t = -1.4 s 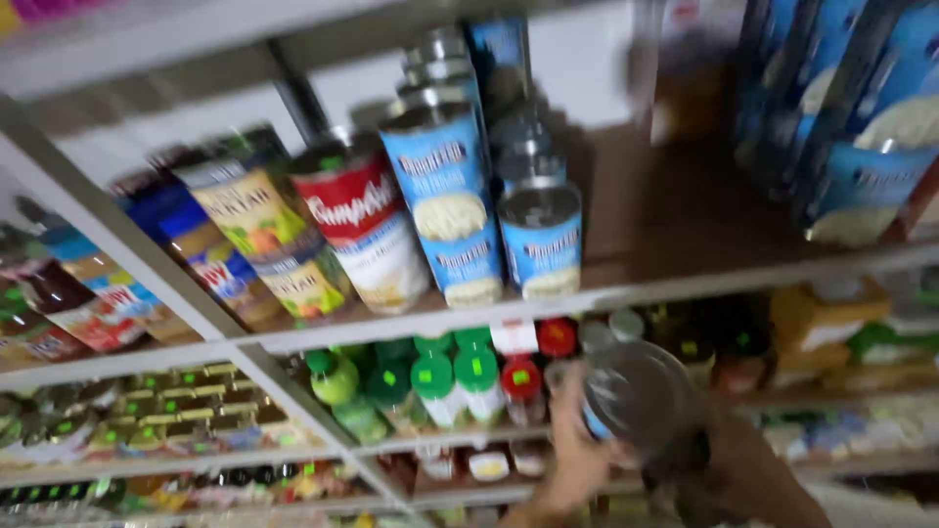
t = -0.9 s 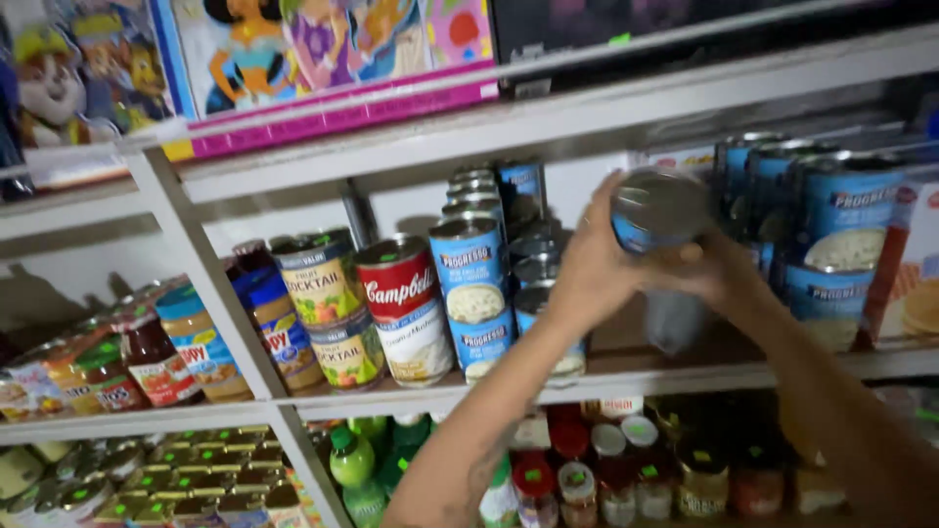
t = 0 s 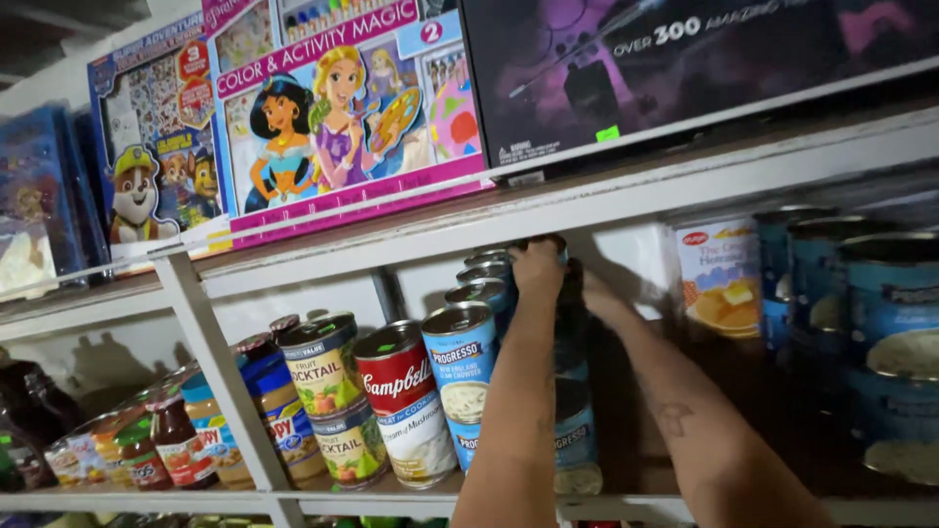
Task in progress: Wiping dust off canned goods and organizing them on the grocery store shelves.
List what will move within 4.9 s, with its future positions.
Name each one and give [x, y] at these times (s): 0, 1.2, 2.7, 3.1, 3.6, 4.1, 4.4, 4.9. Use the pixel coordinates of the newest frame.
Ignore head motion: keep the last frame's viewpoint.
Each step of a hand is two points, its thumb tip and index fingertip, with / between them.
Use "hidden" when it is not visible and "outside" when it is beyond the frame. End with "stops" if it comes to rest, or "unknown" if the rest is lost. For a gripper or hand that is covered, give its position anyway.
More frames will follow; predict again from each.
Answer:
blue Progresso soup can: [546, 267] [552, 281] [551, 293] hidden hidden hidden hidden hidden
blue Progresso soup can: [896, 305] [896, 305] outside outside outside outside outside outside
gray cleaning cloth: [578, 311] [619, 340] outside outside outside outside outside outside
left hand: [554, 270]/[549, 261] [548, 277]/[550, 269] outside outside outside outside outside outside
right hand: [564, 300]/[563, 276] [598, 332]/[597, 312] outside outside outside outside outside outside

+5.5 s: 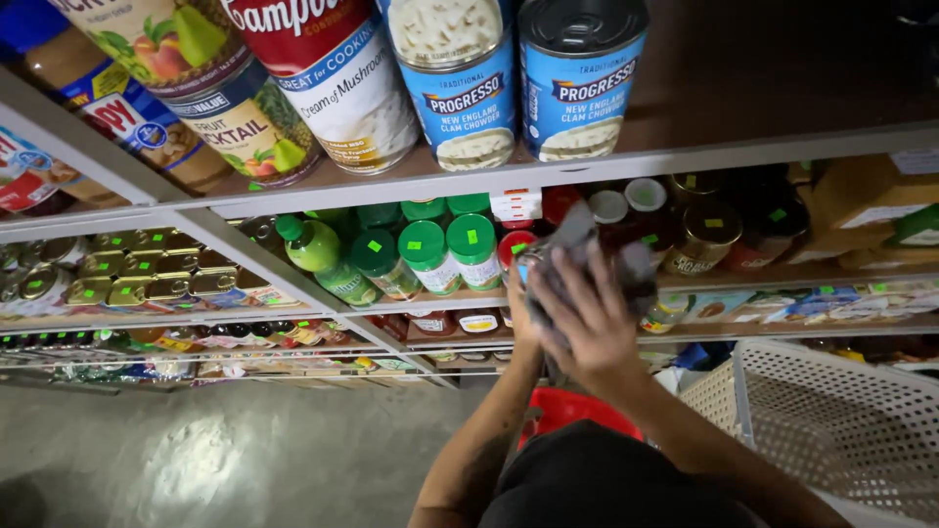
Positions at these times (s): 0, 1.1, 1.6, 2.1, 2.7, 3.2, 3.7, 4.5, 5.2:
blue Progresso soup can: [540, 279] [563, 294] [585, 300] [562, 290] [574, 276] [562, 289] [553, 294] [566, 284] [565, 276]
gray cleaning cloth: [590, 271] [594, 290] [594, 269] [596, 286] [605, 326] [614, 305] [599, 281] [607, 269] [592, 335]
left hand: [537, 273]/[515, 262] [605, 334]/[556, 263] [620, 328]/[572, 259] [561, 275]/[538, 261] [552, 267]/[535, 228] [540, 284]/[528, 247] [556, 281]/[536, 257] [510, 252]/[533, 244] [600, 312]/[530, 233]
right hand: [539, 313]/[540, 271] [603, 325]/[598, 310] [600, 276]/[590, 249] [602, 292]/[599, 269] [590, 301]/[605, 255] [587, 315]/[597, 259] [567, 274]/[561, 227] [593, 237]/[580, 225] [601, 297]/[590, 284]

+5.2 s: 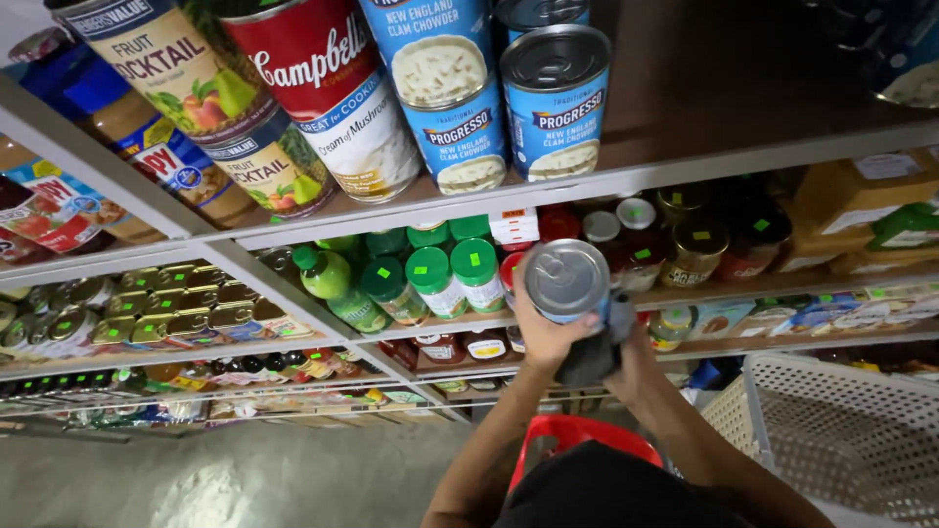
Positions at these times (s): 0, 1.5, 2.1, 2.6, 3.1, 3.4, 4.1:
blue Progresso soup can: [568, 290] [576, 297] [581, 281] [559, 295] [564, 285] [546, 295] [547, 294]
gray cleaning cloth: [599, 349] [624, 295] [616, 339] [574, 277] [616, 307] [582, 287] [584, 287]
left hand: [603, 323]/[532, 250] [583, 295]/[550, 254] [600, 315]/[554, 236] [548, 289]/[575, 267] [536, 277]/[533, 242] [557, 285]/[528, 269] [556, 282]/[527, 259]
right hand: [606, 311]/[594, 298] [597, 316]/[614, 251] [619, 260]/[595, 275] [530, 337]/[528, 297] [589, 330]/[599, 281] [554, 319]/[573, 268] [561, 321]/[580, 260]

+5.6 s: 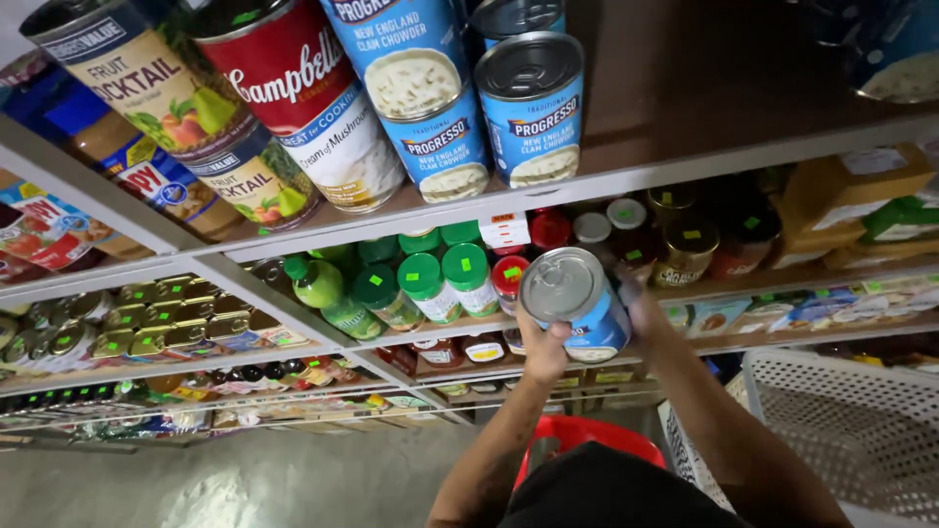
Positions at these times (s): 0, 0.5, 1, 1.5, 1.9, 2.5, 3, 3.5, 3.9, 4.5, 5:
blue Progresso soup can: [574, 304] [559, 292] [587, 305] outside outside outside outside outside outside outside hidden
blue Progresso soup can: [899, 62] [899, 62] [899, 62] [899, 62] [899, 62] [899, 62] [899, 62] [899, 62] outside outside [583, 299]
gray cleaning cloth: [624, 290] [619, 291] [647, 364] [739, 43] outside outside outside outside outside outside [606, 281]
left hand: [571, 327]/[544, 273] [589, 330]/[535, 265] [597, 332]/[546, 267] outside outside outside outside outside outside outside [618, 326]/[559, 260]
right hand: [593, 275]/[580, 251] [606, 282]/[611, 265] [634, 378]/[629, 314] outside outside outside outside outside outside outside [614, 275]/[613, 233]

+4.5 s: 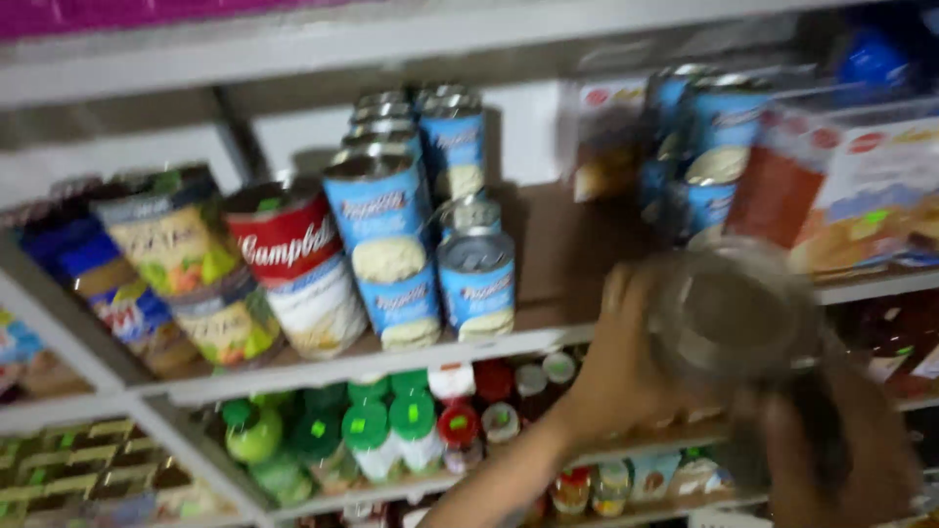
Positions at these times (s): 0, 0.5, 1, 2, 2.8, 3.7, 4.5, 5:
blue Progresso soup can: [731, 320] [505, 461] [494, 466] [487, 468] [476, 446] [513, 448] [484, 439] [486, 451]
gray cleaning cloth: [792, 433] [526, 445] [508, 420] [498, 434] [492, 440] [541, 458] [518, 470] [540, 501]
left hand: [716, 391]/[666, 269] [540, 488]/[487, 424] [518, 495]/[467, 433] [529, 491]/[474, 433] [464, 441]/[467, 434] [537, 495]/[492, 424] [491, 459]/[471, 424] [520, 492]/[461, 430]
right hand: [772, 405]/[803, 347] [532, 439]/[528, 402] [517, 457]/[508, 447] [498, 468]/[495, 460] [471, 496]/[466, 454] [538, 443]/[538, 403] [514, 430]/[510, 421] [541, 459]/[531, 456]

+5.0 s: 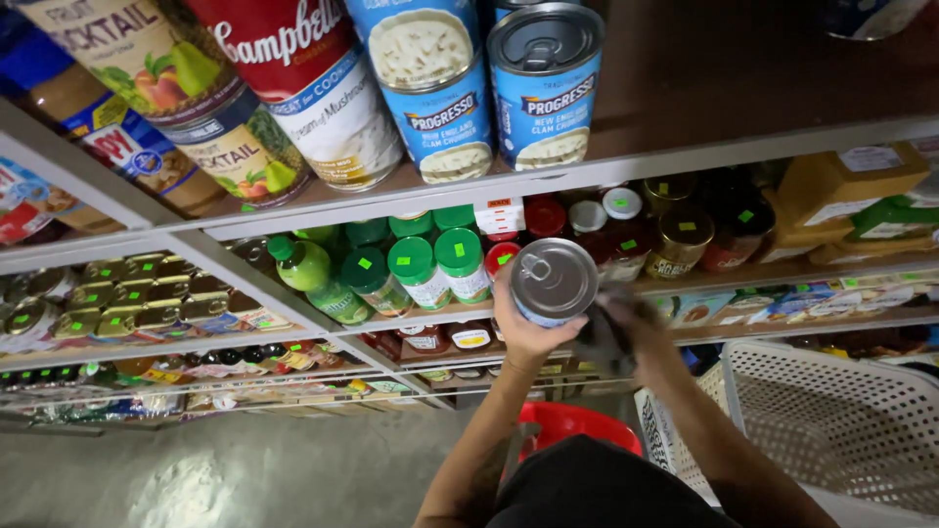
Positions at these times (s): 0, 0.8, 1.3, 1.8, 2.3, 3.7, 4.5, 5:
blue Progresso soup can: [553, 286] [575, 296] [576, 296] [557, 279] [565, 287] [568, 284] [568, 279] [560, 291]
gray cleaning cloth: [605, 337] [623, 297] [601, 281] [603, 304] [622, 303] [615, 258] [627, 286] [545, 271]
left hand: [590, 329]/[525, 263] [606, 330]/[548, 269] [606, 326]/[552, 264] [584, 293]/[540, 255] [583, 319]/[538, 253] [533, 256]/[521, 246] [609, 305]/[546, 239] [619, 329]/[561, 261]
right hand: [611, 297]/[598, 294] [604, 271]/[606, 271] [586, 266]/[592, 263] [603, 266]/[603, 240] [575, 316]/[579, 250] [615, 259]/[596, 244] [622, 257]/[633, 254] [556, 293]/[552, 267]

